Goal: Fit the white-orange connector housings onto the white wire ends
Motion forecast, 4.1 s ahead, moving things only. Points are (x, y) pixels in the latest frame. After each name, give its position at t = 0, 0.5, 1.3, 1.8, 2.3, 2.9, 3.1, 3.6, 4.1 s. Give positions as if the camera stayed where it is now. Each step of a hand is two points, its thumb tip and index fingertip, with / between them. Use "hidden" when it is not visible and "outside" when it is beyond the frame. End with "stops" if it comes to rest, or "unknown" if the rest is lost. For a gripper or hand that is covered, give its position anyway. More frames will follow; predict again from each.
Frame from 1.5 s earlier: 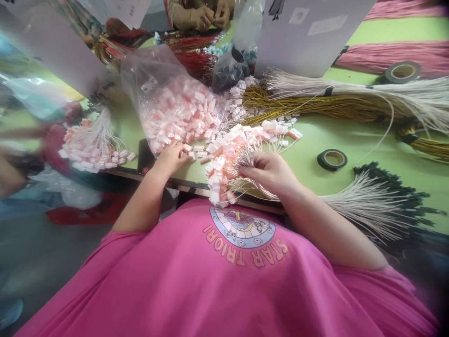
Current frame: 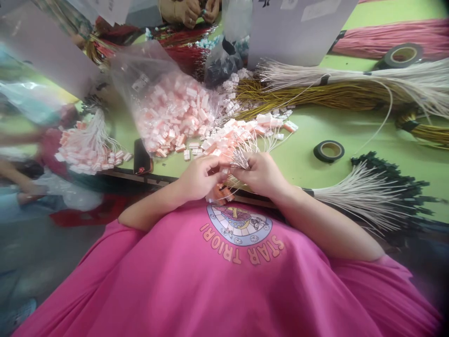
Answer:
white-orange connector housing: hidden hidden hidden (199, 160) (220, 165) (224, 172) hidden hidden hidden
left hand: (226, 173)/(228, 170) (227, 173)/(229, 172) (187, 157)/(192, 152) (205, 158)/(200, 153) (226, 167)/(225, 159) (229, 174)/(229, 176) (228, 177)/(228, 179) (220, 178)/(225, 177) (195, 151)/(200, 152)
right hand: (232, 169)/(237, 175) (230, 171)/(229, 178) (231, 165)/(234, 174) (233, 168)/(235, 172) (236, 165)/(240, 172) (235, 173)/(241, 180) (232, 174)/(239, 181) (228, 177)/(231, 183) (233, 166)/(238, 171)

